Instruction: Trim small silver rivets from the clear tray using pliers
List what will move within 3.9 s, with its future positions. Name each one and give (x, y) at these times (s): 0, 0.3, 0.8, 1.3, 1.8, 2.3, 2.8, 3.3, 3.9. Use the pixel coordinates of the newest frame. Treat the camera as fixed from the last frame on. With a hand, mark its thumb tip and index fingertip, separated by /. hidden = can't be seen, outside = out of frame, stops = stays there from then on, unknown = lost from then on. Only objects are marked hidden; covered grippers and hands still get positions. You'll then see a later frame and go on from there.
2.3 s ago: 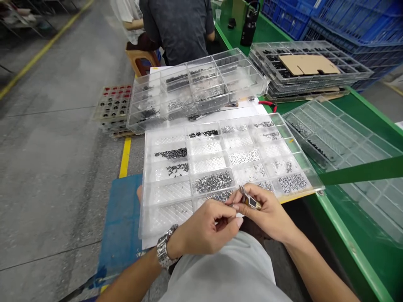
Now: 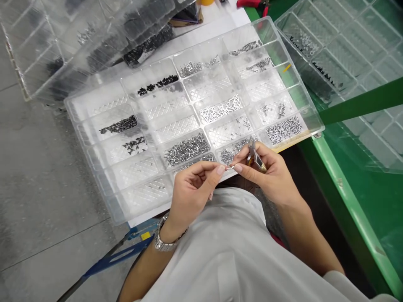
small yellow-handled cutting pliers: (256, 158) (254, 158) (248, 158) (242, 148) (286, 137) (271, 141) (238, 152) (228, 155) (228, 155)
small silver rivet: (230, 166) (228, 167) (221, 167) (230, 156) (266, 139) (247, 145) (214, 163) (204, 168) (202, 169)
left hand: (223, 167)/(226, 171) (221, 167)/(225, 171) (212, 168)/(221, 169) (208, 170)/(214, 165) (219, 173)/(223, 168) (218, 168)/(217, 156) (214, 174)/(208, 168) (200, 174)/(198, 172) (202, 174)/(202, 177)
right hand: (234, 167)/(239, 161) (232, 167)/(238, 161) (227, 167)/(232, 159) (233, 154)/(236, 147) (269, 138)/(276, 132) (250, 147)/(255, 143) (217, 164)/(222, 155) (208, 170)/(213, 158) (204, 170)/(212, 159)

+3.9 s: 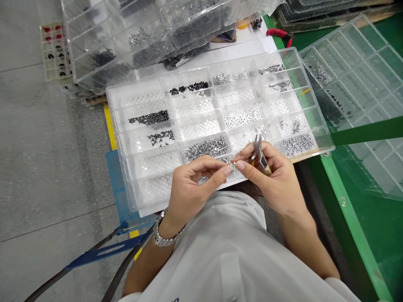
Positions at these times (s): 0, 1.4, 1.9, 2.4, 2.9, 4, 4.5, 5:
small yellow-handled cutting pliers: (260, 155) (258, 156) (257, 156) (257, 157) (257, 155) (254, 154) (259, 157) (265, 170)
small silver rivet: (233, 164) (232, 167) (232, 167) (232, 167) (235, 166) (234, 166) (238, 168) (243, 175)
left hand: (232, 170)/(232, 172) (230, 164)/(233, 174) (224, 162)/(235, 172) (228, 164)/(234, 173) (236, 171)/(239, 174) (238, 176)/(236, 172) (242, 177)/(240, 173) (242, 183)/(244, 180)
right hand: (237, 166)/(243, 157) (234, 175)/(242, 156) (234, 172)/(241, 157) (235, 170)/(241, 156) (237, 164)/(241, 155) (236, 162)/(237, 152) (240, 165)/(241, 156) (245, 176)/(247, 168)

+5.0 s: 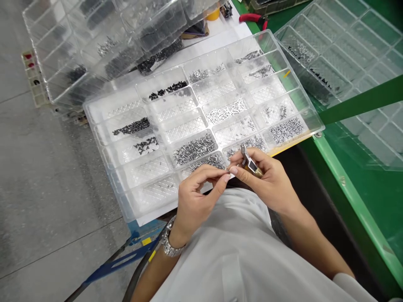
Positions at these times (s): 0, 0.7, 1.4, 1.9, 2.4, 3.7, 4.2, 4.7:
small yellow-handled cutting pliers: (250, 163) (245, 162) (249, 167) (251, 169) (249, 171) (268, 137) (265, 134) (258, 136)
small silver rivet: (229, 171) (224, 171) (227, 170) (228, 173) (229, 175) (226, 172) (226, 171) (238, 173)
right hand: (230, 171)/(232, 163) (227, 169)/(229, 162) (229, 171)/(233, 167) (231, 174)/(236, 169) (231, 171)/(237, 168) (249, 141)/(258, 141) (247, 141)/(253, 139) (242, 151)/(248, 145)

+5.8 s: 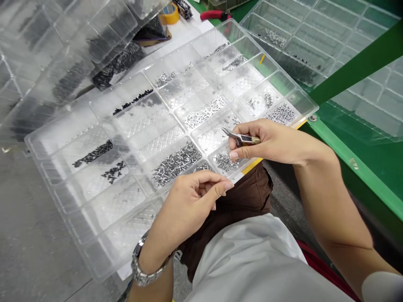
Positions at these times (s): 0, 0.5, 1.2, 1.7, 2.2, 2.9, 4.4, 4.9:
small yellow-handled cutting pliers: (243, 139) (245, 137) (246, 140) (241, 147) (187, 177) (238, 166) (217, 171) (218, 171)
small silver rivet: hidden hidden hidden hidden (168, 187) (191, 156) (209, 160) (209, 160)
left hand: (233, 183)/(232, 189) (232, 183)/(231, 188) (218, 181)/(221, 182) (172, 188)/(179, 187) (162, 188)/(172, 185) (193, 160)/(198, 158) (208, 160)/(214, 170) (208, 160)/(216, 171)
right hand: (230, 162)/(232, 155) (230, 160)/(233, 153) (228, 161)/(235, 153) (223, 158)/(228, 154) (185, 187)/(173, 182) (243, 158)/(225, 159) (216, 174)/(213, 185) (217, 173)/(214, 183)

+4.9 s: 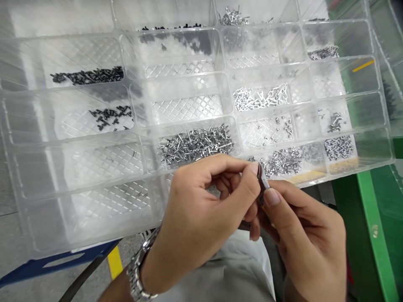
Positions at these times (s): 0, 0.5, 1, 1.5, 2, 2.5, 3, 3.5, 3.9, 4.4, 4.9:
small yellow-handled cutting pliers: (263, 186) (264, 187) (281, 170) (268, 163) (279, 180) (278, 184) (281, 166) (310, 165) (348, 173) (350, 162) (350, 161)
small silver rivet: (258, 166) (258, 168) (279, 140) (264, 139) (251, 140) (179, 108) hidden hidden hidden hidden hidden
small silver rivet: hidden hidden hidden hidden hidden hidden hidden hidden (283, 169) (286, 161) (284, 154)
left hand: (260, 166)/(261, 184) (261, 168)/(261, 183) (287, 140)/(280, 161) (267, 140)/(257, 151) (259, 138)/(252, 150) (185, 113)/(183, 116) (173, 156)/(182, 156) (216, 186)/(223, 184) (274, 196)/(279, 170) (290, 179)/(283, 158) (293, 176)/(277, 151)
right hand: (266, 190)/(249, 197) (268, 187)/(251, 202) (286, 156)/(270, 187) (271, 143)/(271, 174) (282, 159)/(264, 175) (282, 164)/(262, 180) (270, 168)/(280, 169) (281, 161)/(279, 160) (290, 173)/(283, 165) (298, 161)/(286, 156) (297, 157)/(288, 151)

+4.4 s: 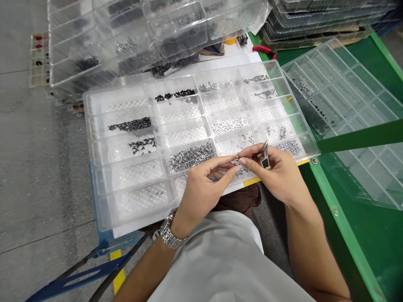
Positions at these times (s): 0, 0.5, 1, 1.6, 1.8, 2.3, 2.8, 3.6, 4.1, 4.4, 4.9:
small yellow-handled cutting pliers: (264, 157) (263, 156) (262, 159) (259, 163) (259, 160) (256, 162) (257, 165) (254, 163) (252, 159) stops
small silver rivet: (238, 160) (235, 157) (236, 162) (233, 162) (232, 160) (230, 162) (230, 164) (229, 171) (230, 170) (227, 166) (226, 164)
left hand: (241, 170)/(239, 159) (239, 167)/(235, 156) (236, 168)/(236, 161) (233, 167)/(235, 164) (230, 165)/(232, 162) (227, 167)/(232, 161) (227, 170)/(231, 164) (227, 169)/(234, 163) (230, 173)/(233, 168) (228, 169)/(228, 166) (228, 170)/(224, 165)
right hand: (241, 159)/(239, 158) (239, 157)/(238, 155) (238, 161)/(236, 157) (236, 166)/(232, 160) (235, 164)/(231, 158) (228, 172)/(232, 157) (229, 174)/(233, 161) (230, 172)/(229, 157) (231, 169)/(226, 160) (232, 166)/(227, 161) (228, 166)/(225, 162)

